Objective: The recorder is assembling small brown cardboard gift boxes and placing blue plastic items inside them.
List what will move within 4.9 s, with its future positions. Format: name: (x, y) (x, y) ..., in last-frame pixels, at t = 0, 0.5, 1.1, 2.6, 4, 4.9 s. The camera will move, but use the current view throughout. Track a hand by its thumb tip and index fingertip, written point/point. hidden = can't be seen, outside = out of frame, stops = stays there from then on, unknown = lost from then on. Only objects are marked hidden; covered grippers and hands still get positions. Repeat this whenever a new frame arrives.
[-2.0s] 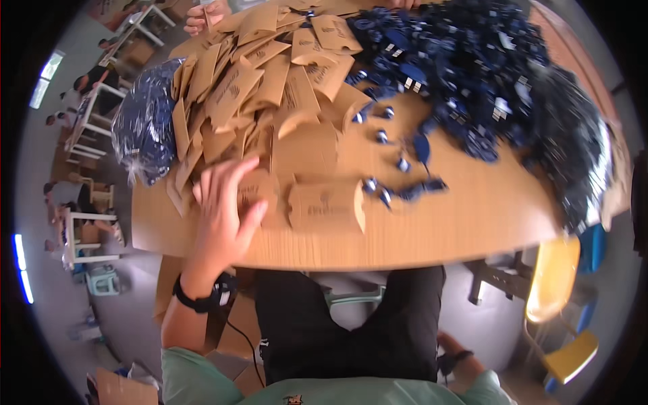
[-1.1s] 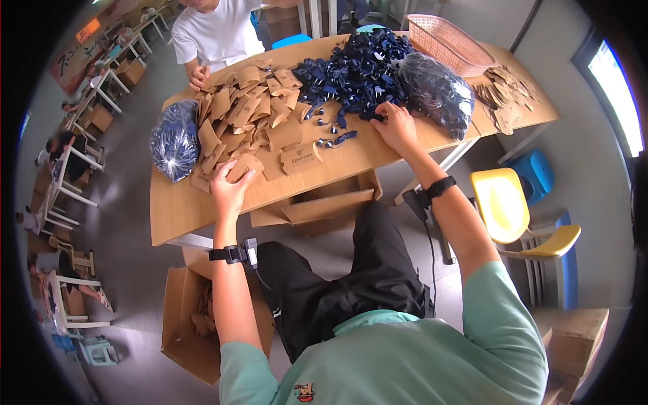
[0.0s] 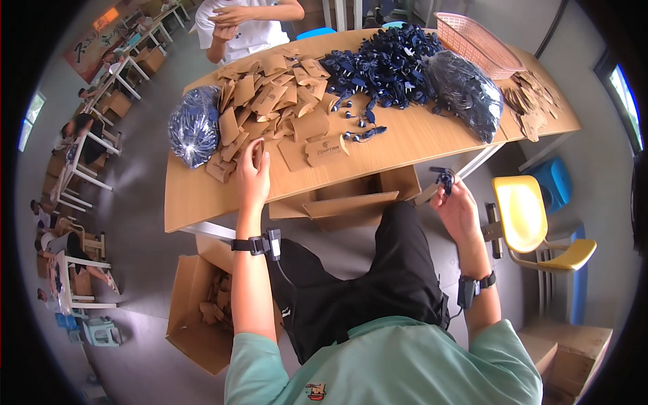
small brown cardboard pillow box: (258, 155) (262, 155) (257, 158) (296, 333) (303, 377) (318, 222)
bundled blue earphones: (444, 179) (437, 213) (423, 201) (460, 296) (482, 270) (358, 209)
left hand: (266, 153)/(260, 140) (269, 154)/(263, 142) (267, 157)/(258, 147) (308, 335)/(296, 329) (313, 387)/(319, 379) (334, 223)/(335, 222)
right hand: (457, 185)/(450, 184) (431, 225)/(429, 209) (420, 211)/(420, 204) (454, 298)/(454, 294) (476, 279)/(475, 276) (359, 208)/(348, 209)

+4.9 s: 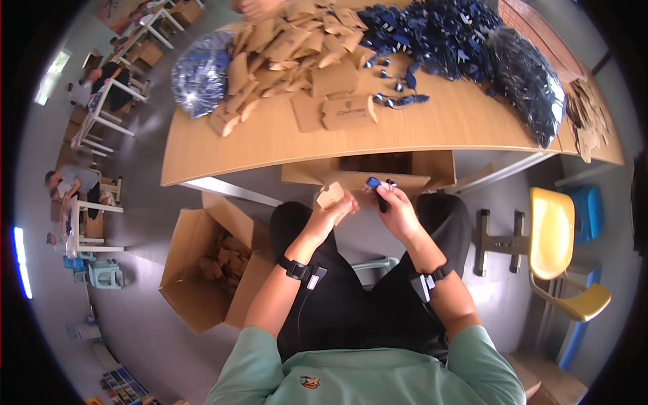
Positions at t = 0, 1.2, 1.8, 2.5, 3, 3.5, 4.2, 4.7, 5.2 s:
small brown cardboard pillow box: (330, 196) (352, 208) (347, 205) (380, 193) (381, 194) (384, 194) (380, 191) (427, 218) (437, 225)
bundled blue earphones: (380, 190) (365, 195) (385, 204) (403, 194) (400, 189) (403, 187) (400, 187) (451, 223) (455, 229)
left hand: (348, 201)/(350, 199) (363, 209)/(358, 199) (369, 208)/(367, 197) (395, 197)/(393, 190) (393, 196)/(393, 189) (394, 195)/(395, 187) (394, 197)/(396, 182) (443, 233)/(449, 207) (450, 242)/(456, 220)
right hand: (380, 189)/(368, 188) (363, 192)/(361, 185) (404, 202)/(391, 202) (402, 198)/(405, 199) (399, 190)/(390, 177) (400, 187)/(388, 185) (398, 186)/(384, 178) (449, 218)/(432, 200) (457, 227)/(444, 215)

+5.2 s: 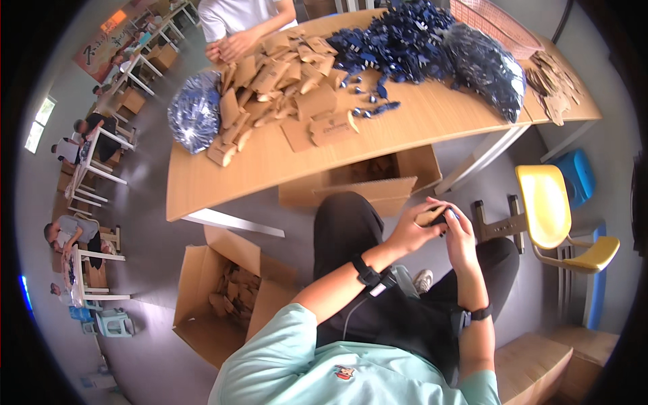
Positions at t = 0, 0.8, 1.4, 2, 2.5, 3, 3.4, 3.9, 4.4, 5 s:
small brown cardboard pillow box: (429, 216) (427, 229) (425, 249) (423, 249) (421, 244) (423, 244) (420, 243) hidden hidden hidden
bundled blue earphones: (447, 214) (467, 215) (447, 215) (441, 216) (443, 215) (444, 214) (442, 214) (433, 225) (434, 227) (422, 235)
left hand: (444, 227)/(446, 207) (434, 232)/(440, 218) (430, 242)/(440, 236) (432, 239)/(436, 233) (430, 238)/(434, 234) (427, 235)/(437, 235) (424, 233)/(436, 234) (430, 238)/(437, 223) (432, 241)/(439, 223) (434, 246)/(435, 232)
right hand: (447, 211)/(433, 204) (484, 203)/(470, 202) (462, 196)/(449, 199) (455, 198)/(440, 199) (457, 200)/(443, 199) (458, 199)/(444, 198) (450, 203)/(438, 203) (425, 224)/(418, 224) (425, 226)/(421, 224) (414, 240)/(412, 231)

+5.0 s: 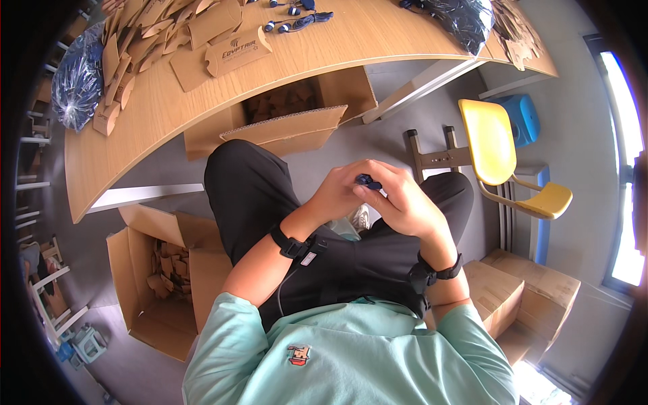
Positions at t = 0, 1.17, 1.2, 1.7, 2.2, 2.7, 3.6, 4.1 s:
small brown cardboard pillow box: hidden (354, 186) (354, 186) (350, 180) (320, 78) (295, 42) (292, 36) (290, 38)
bundled blue earphones: (368, 182) (367, 171) (366, 172) (364, 171) (316, 71) (282, 33) hidden hidden
left hand: (379, 190)/(380, 173) (374, 193)/(377, 171) (373, 193)/(376, 172) (373, 191)/(377, 182) (350, 93)/(352, 73) (320, 54)/(322, 44) (316, 47)/(323, 41) (314, 47)/(324, 42)
right hand: (358, 190)/(354, 177) (365, 163)/(349, 169) (362, 166)/(348, 171) (356, 170)/(341, 157) (340, 87)/(327, 61) (303, 46)/(290, 26) (299, 44)/(302, 31) (299, 43)/(298, 28)

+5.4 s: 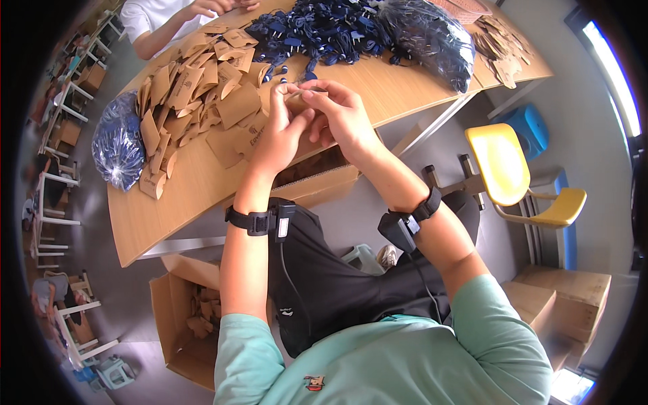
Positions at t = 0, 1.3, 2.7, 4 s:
small brown cardboard pillow box: (297, 104) (297, 117) (379, 219) (377, 242)
left hand: (307, 109)/(300, 89) (283, 104)/(284, 84) (377, 221)/(383, 218) (358, 250)/(365, 254)
right hand: (309, 93)/(301, 93) (309, 101)/(288, 98) (378, 240)/(351, 200) (382, 258)/(355, 254)

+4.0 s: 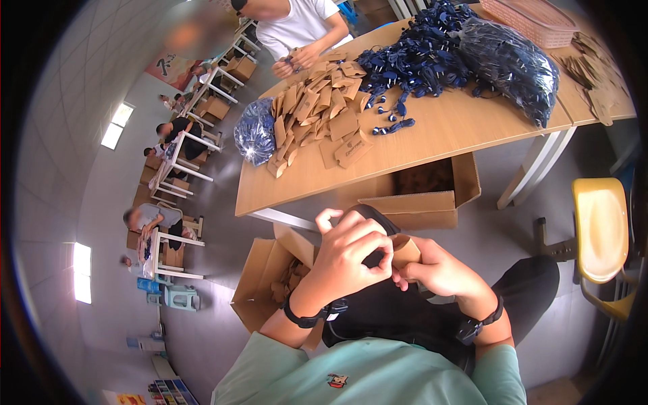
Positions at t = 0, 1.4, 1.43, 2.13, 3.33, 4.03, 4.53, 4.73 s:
small brown cardboard pillow box: (403, 252) (394, 251) (393, 251) (369, 249) (385, 261) (378, 261) (373, 253) (367, 247)
left hand: (385, 252)/(381, 254) (376, 271)/(378, 240) (384, 276)/(384, 234) (355, 259)/(387, 229) (391, 258)/(397, 237) (387, 260)/(392, 240) (387, 249)/(391, 229) (368, 240)/(388, 230)
right hand: (404, 269)/(383, 255) (393, 265)/(370, 232) (393, 261)/(371, 224) (400, 242)/(396, 241) (404, 243)/(405, 240) (402, 247)/(407, 245) (401, 250)/(406, 245) (398, 252)/(403, 251)

